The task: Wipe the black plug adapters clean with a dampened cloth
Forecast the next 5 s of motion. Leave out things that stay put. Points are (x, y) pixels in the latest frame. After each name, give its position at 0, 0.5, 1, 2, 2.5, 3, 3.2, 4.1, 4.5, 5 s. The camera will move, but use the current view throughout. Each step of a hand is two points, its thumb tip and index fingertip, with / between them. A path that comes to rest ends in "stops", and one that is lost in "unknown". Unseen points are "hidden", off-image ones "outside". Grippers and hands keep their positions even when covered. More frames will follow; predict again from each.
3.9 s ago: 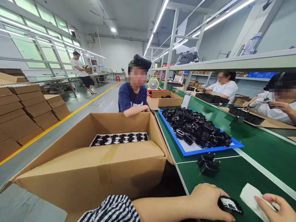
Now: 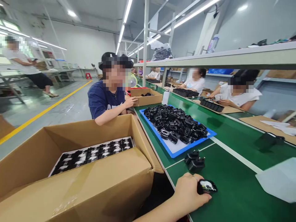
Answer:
white cloth: hidden hidden (279, 129) (274, 143) (275, 141) (276, 140) (270, 141) (277, 145) (275, 146) (282, 144)
left hand: (211, 197)/(205, 181) (211, 197)/(205, 183) (207, 191)/(204, 180) (209, 195)/(204, 182) (211, 197)/(204, 181) (210, 194)/(204, 180) (208, 191)/(203, 180) stops

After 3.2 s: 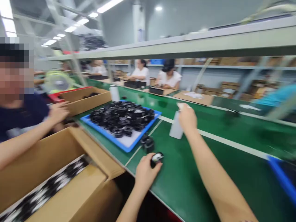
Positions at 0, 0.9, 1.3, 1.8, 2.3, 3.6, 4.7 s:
white cloth: (181, 107) (183, 108) (184, 109) (185, 106) (183, 108) (201, 119) hidden
black plug adapter: (157, 159) (156, 159) (157, 159) (156, 159) (157, 158) (157, 160) (153, 154)
left hand: (160, 162)/(156, 155) (160, 164)/(158, 156) (159, 163)/(157, 155) (159, 163)/(157, 155) (160, 163)/(157, 155) (159, 163)/(157, 154) (149, 137)/(143, 126)
right hand: (183, 111)/(180, 106) (182, 113)/(180, 107) (183, 112)/(183, 105) (185, 109)/(184, 103) (184, 111)/(182, 104) (200, 116)/(198, 114) (169, 147)/(165, 132)

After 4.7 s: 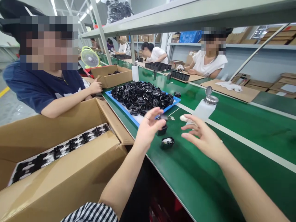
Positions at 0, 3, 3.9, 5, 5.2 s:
white cloth: hidden (209, 142) (218, 140) (189, 142) (197, 136)
left hand: (163, 118)/(158, 107) (160, 155)/(157, 138) (183, 152)/(178, 142) (179, 151)/(178, 144) (182, 151)/(178, 145)

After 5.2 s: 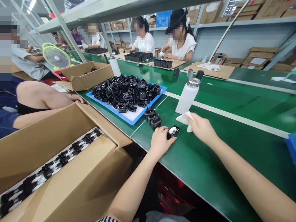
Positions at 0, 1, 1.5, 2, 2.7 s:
white cloth: (186, 120) (185, 142) stops
black pronged adapter cover: hidden hidden (156, 118) (174, 123) (172, 132)
left hand: (175, 137)/(171, 131) (124, 108)/(118, 103) (160, 123)/(154, 110) (171, 121)/(174, 125) (174, 136)/(171, 128)
right hand: (187, 118)/(182, 116) (185, 123)/(187, 116) (174, 125)/(170, 111) (179, 130)/(171, 125) (175, 134)/(169, 127)

